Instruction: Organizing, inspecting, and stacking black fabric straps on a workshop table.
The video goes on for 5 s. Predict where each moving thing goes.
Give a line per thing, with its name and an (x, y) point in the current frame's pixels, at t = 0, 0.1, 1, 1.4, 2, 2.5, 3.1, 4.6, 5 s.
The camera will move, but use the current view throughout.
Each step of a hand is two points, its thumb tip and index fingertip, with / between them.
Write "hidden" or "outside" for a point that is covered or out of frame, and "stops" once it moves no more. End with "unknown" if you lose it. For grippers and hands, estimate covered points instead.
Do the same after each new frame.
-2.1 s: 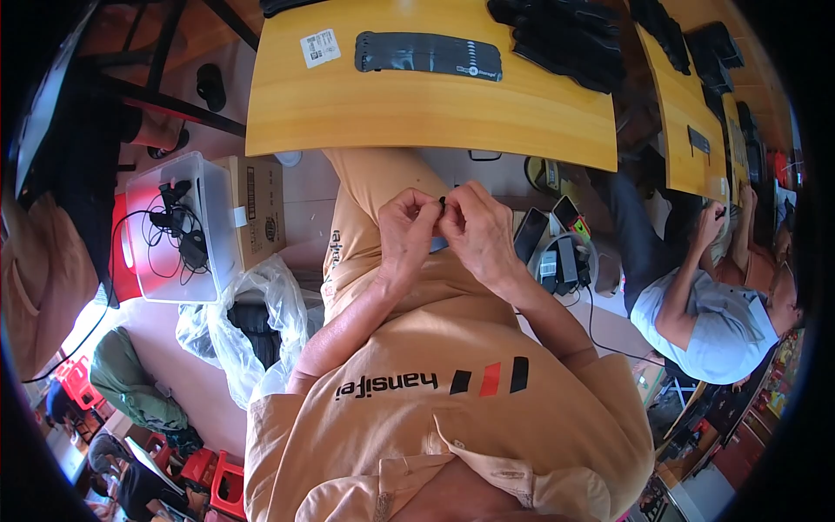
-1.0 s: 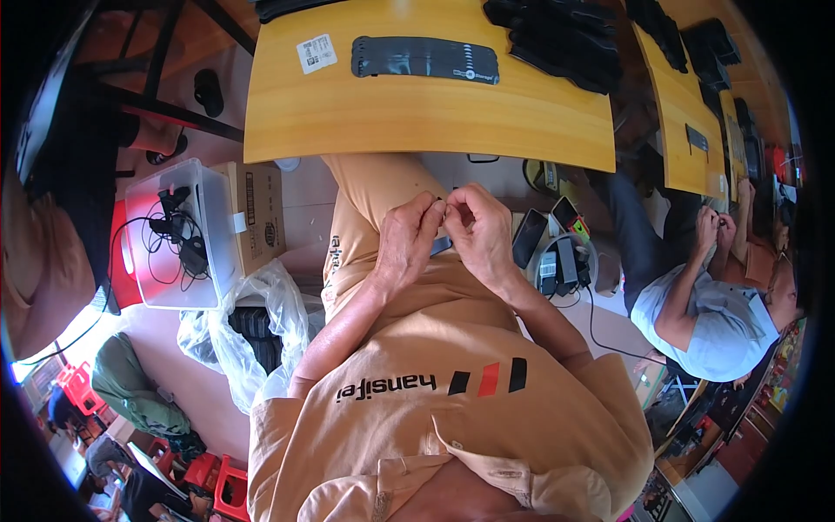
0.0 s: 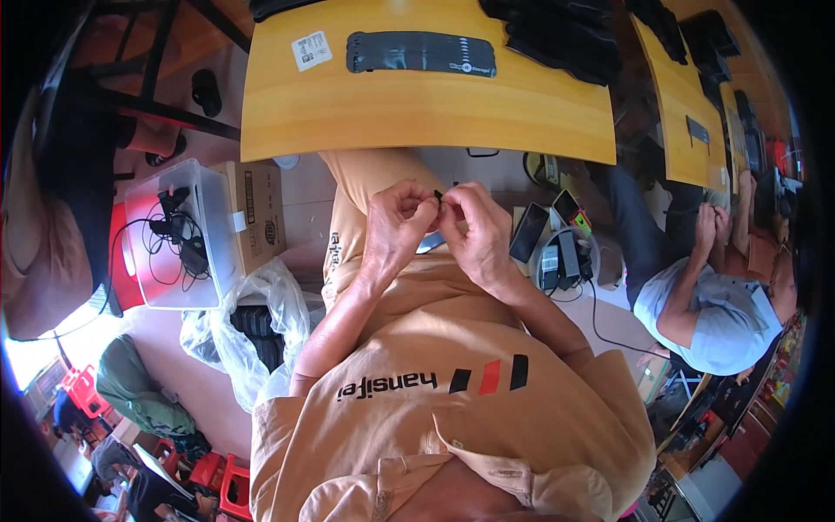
black strap with white logo: (433, 232) (434, 235) (437, 208) (433, 236) (434, 235) (432, 236) (443, 230) hidden (429, 206)
left hand: (430, 200)/(433, 203) (430, 201)/(433, 204) (428, 209)/(436, 224) (426, 208)/(432, 223) (428, 205)/(429, 224) (422, 204)/(426, 218) (437, 210)/(438, 227) (438, 183)/(444, 210) (416, 182)/(423, 218)
right hand: (448, 206)/(452, 200) (448, 208)/(452, 202) (449, 215)/(449, 208) (444, 208)/(447, 203) (444, 207)/(445, 204) (439, 207)/(444, 204) (456, 214)/(463, 204) (453, 179)/(448, 215) (442, 178)/(442, 218)

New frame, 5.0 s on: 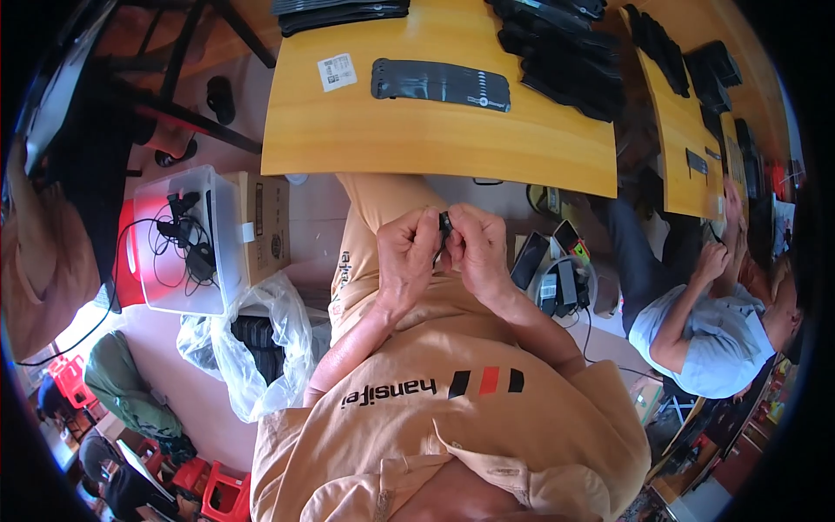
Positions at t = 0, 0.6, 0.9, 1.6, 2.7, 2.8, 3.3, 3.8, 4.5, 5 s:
black strap with white logo: (444, 232) (536, 239) (512, 233) (505, 253) (453, 196) (444, 190) (444, 143) (441, 105) stops
black strap with white logo: (444, 224) (165, 231) (165, 200) (296, 114) (300, 101) stops
left hand: (433, 209)/(437, 243) (148, 277)/(160, 290) (146, 210)/(172, 219) (307, 39)/(317, 63) (421, 212)/(420, 223) (401, 199)/(400, 210) (382, 139)/(384, 141) (378, 98)/(369, 101) stops
right hand: (457, 206)/(454, 244) (575, 201)/(573, 225) (560, 190)/(560, 217) (534, 206)/(533, 233) (532, 171)/(521, 186) (533, 170)/(522, 181) (526, 148)/(519, 144) (511, 118)/(513, 116) stops

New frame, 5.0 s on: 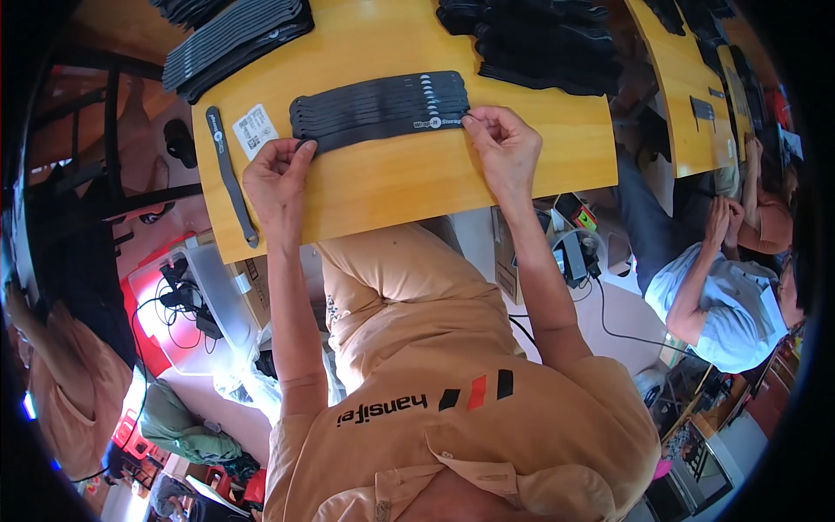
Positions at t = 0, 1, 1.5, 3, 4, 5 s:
black strap with white logo: (228, 176) (228, 176) (228, 176) (228, 176) (228, 176) (371, 272)
left hand: (311, 144)/(305, 146) (307, 140)/(301, 146) (307, 141)/(301, 146) (296, 126)/(288, 135) (403, 146)/(366, 88) (373, 281)/(369, 265)
right hand: (468, 119)/(472, 115) (468, 119)/(471, 112) (467, 118)/(473, 111) (470, 112)/(473, 107) (410, 130)/(406, 83) (398, 273)/(382, 250)

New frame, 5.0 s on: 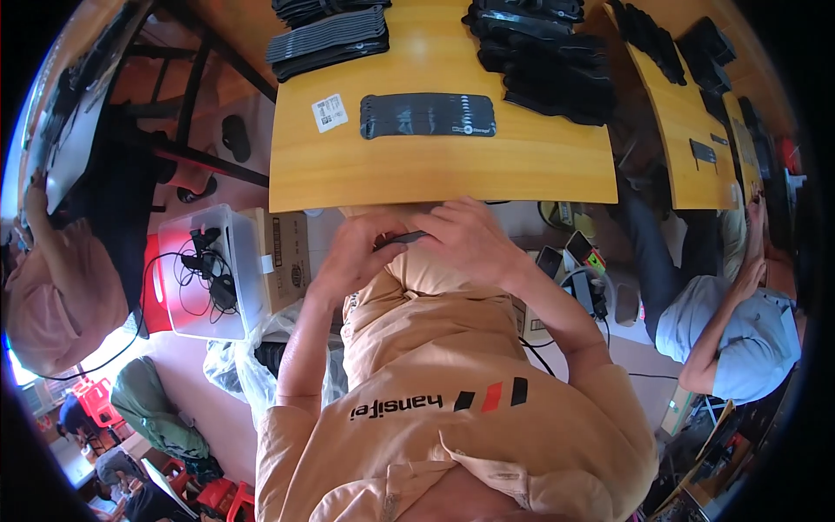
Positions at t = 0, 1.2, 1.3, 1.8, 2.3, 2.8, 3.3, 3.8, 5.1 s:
black strap with white logo: (402, 239) (428, 137) (427, 137) (430, 137) (431, 136) (429, 136) (430, 136) (429, 136) hidden
left hand: (402, 247)/(401, 233) (370, 136)/(367, 138) (369, 137)/(365, 138) (371, 135)/(363, 138) (370, 134)/(363, 137) (370, 134)/(362, 138) (370, 134)/(360, 139) (368, 132)/(359, 137) (438, 112)/(413, 75)
right hand: (426, 240)/(417, 215) (495, 142)/(495, 139) (494, 141)/(495, 138) (497, 139)/(496, 135) (496, 139)/(497, 135) (497, 139)/(498, 135) (497, 137)/(498, 134) (496, 137)/(496, 134) (450, 102)/(456, 76)

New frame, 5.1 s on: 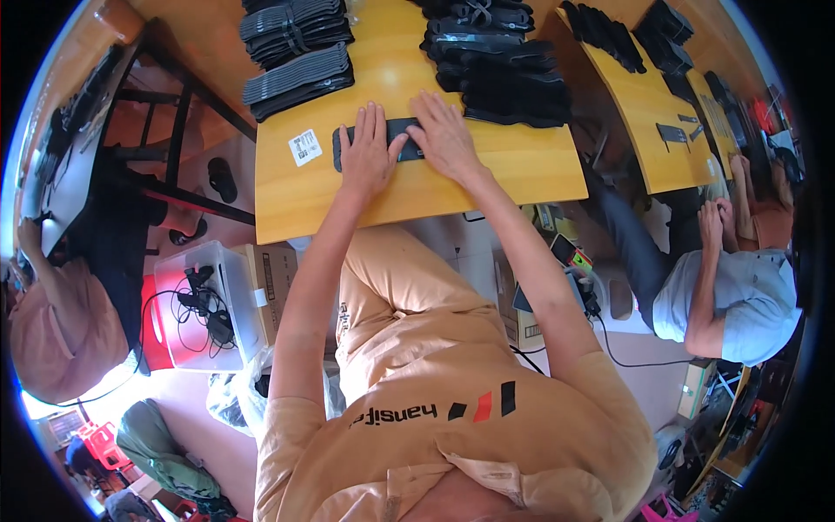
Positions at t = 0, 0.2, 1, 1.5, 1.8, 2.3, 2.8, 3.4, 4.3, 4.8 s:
sheet of overlapping black straps: (401, 140) (401, 140) (386, 142) (389, 143) (395, 142) (376, 123) (327, 183) (345, 191) (336, 183) (323, 148)
left hand: (404, 136)/(378, 105) (401, 142)/(381, 111) (339, 123)/(321, 136) (345, 120)/(334, 140) (343, 122)/(334, 138) (277, 112)/(282, 118) (247, 197)/(256, 225) (269, 196)/(298, 196) (318, 207)/(322, 194) (280, 178)/(282, 165)
right hand: (414, 125)/(417, 100) (408, 138)/(411, 108) (447, 121)/(444, 117) (449, 119)/(448, 119) (462, 113)/(457, 115) (486, 111)/(471, 112) (441, 105)/(419, 123) (427, 110)/(406, 137) (396, 124)/(377, 151) (373, 98)/(376, 111)

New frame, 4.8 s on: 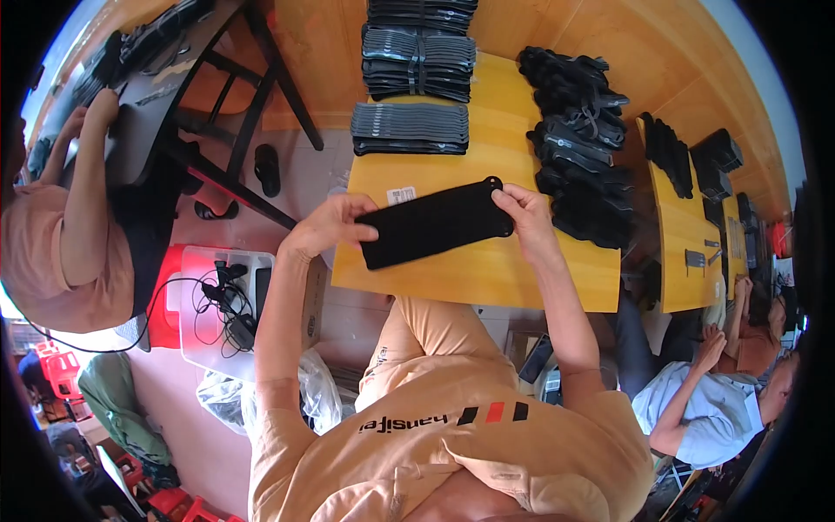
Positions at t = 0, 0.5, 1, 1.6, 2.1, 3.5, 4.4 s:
sheet of overlapping black straps: (433, 223) (408, 116) (408, 124) stops
left hand: (379, 233)/(382, 219) (356, 104)/(347, 99) (359, 116)/(353, 104) (416, 125)/(417, 97) (414, 136)/(418, 108) (542, 239)/(554, 213) (593, 232)/(603, 185)
right hand: (493, 193)/(492, 205) (462, 104)/(466, 116) (455, 117)/(464, 110) (427, 126)/(428, 102) (425, 141)/(426, 114) (607, 240)/(613, 237) (608, 239)/(608, 246)

